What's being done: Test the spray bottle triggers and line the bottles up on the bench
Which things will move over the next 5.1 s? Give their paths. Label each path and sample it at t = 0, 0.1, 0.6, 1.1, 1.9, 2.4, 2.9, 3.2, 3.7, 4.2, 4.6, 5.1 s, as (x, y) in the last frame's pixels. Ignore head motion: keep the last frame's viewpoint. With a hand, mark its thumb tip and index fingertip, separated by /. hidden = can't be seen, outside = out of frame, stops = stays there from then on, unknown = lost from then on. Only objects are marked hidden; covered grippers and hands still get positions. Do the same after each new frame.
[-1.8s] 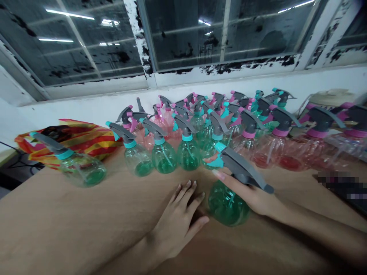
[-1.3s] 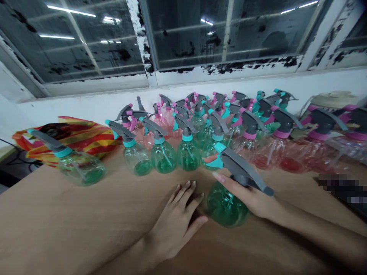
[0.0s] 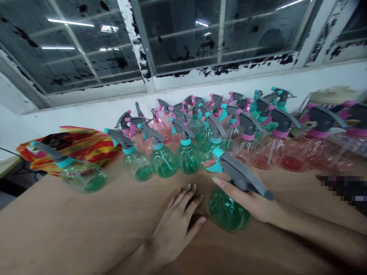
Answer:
left hand: (202, 219)/(203, 197) (202, 219)/(203, 197) (201, 218)/(203, 197) (203, 218)/(203, 197) (202, 219)/(203, 198) (203, 219)/(203, 198) (203, 219)/(203, 198) (203, 219)/(204, 198) (202, 219)/(203, 198) (203, 219)/(203, 198) (202, 219)/(203, 199) (207, 233)/(201, 193)
right hand: (215, 181)/(208, 169) (215, 181)/(208, 169) (214, 181)/(215, 177) (218, 183)/(210, 171) (217, 180)/(216, 178) (217, 183)/(208, 169) unknown

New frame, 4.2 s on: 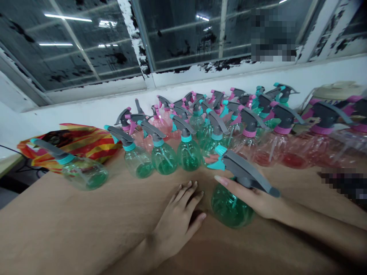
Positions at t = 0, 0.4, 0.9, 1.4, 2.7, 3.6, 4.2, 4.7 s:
green spray bottle with grey and teal head: (235, 193) (235, 194) (228, 194) (142, 214) (109, 162) stops
pale green spray bottle with grey and teal head: (136, 156) (136, 156) (136, 156) (136, 156) (137, 162) (206, 220) (255, 215) (239, 201)
left hand: (203, 215)/(204, 194) (203, 214)/(204, 195) (208, 228)/(201, 189) (150, 231)/(137, 202) (116, 176)/(100, 161) (208, 258)/(194, 205) (254, 264)/(233, 194) (213, 225)/(212, 193)
right hand: (219, 180)/(213, 171) (218, 176)/(217, 176) (208, 179)/(205, 164) (105, 226)/(114, 185) (127, 165)/(136, 151) (183, 233)/(194, 199) (243, 196)/(244, 192) (223, 182)/(211, 170)

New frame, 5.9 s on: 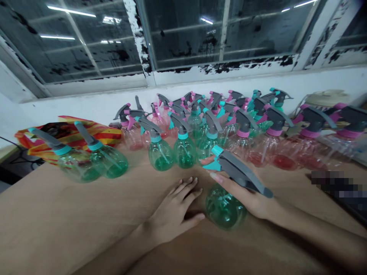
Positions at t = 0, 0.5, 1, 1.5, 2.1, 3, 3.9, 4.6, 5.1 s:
right hand: (213, 178)/(208, 167) (214, 178)/(208, 165) (211, 177)/(216, 179) (214, 180)/(208, 171) (213, 180)/(208, 167) (214, 179)/(207, 161) (216, 177)/(213, 174) unknown

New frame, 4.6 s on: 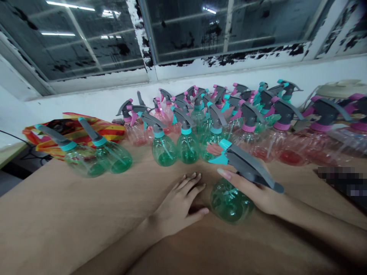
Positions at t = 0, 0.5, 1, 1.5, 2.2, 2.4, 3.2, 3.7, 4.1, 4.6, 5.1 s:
pale green spray bottle with grey and teal head: (235, 189) (235, 189) (236, 188) (236, 184) (141, 176) (138, 162) (138, 152) (137, 148) stops
green spray bottle with grey and teal head: (162, 144) (162, 144) (162, 144) (162, 144) (162, 144) (162, 144) (162, 144) (162, 144) (161, 149) (175, 206) (255, 224)
left hand: (207, 212)/(206, 186) (207, 213)/(205, 187) (208, 212)/(205, 186) (205, 216)/(204, 191) (125, 240)/(131, 213) (123, 242)/(129, 215) (123, 241)/(129, 214) (122, 239)/(127, 213) (122, 239)/(128, 213) (176, 247)/(168, 191) (258, 273)/(241, 197)

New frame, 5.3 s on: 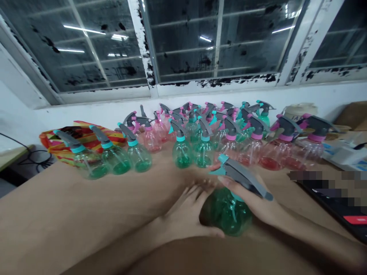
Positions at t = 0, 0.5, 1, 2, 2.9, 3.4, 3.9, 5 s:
green spray bottle with grey and teal head: (231, 201) (224, 177) (223, 175) (224, 177) (223, 177) (223, 177) (225, 181) hidden
left hand: (222, 238)/(215, 185) (201, 209)/(200, 182) stops
right hand: (220, 179)/(212, 169) (210, 161)/(210, 161) (212, 162)/(205, 157) (213, 164)/(208, 162) unknown

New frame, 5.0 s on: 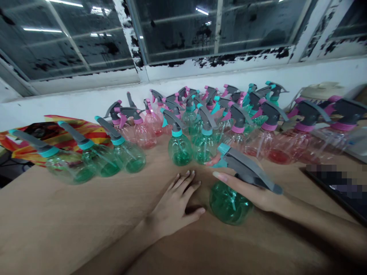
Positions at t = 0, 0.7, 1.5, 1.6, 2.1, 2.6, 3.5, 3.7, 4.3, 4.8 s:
green spray bottle with grey and teal head: hidden (233, 192) (230, 193) (230, 194) (235, 210) (228, 205) (152, 155) (152, 152) stops
left hand: (203, 212)/(201, 183) (203, 211)/(200, 183) (203, 211)/(200, 184) (203, 211)/(200, 183) (202, 210)/(200, 183) (181, 219)/(182, 194) (134, 240)/(142, 212) unknown

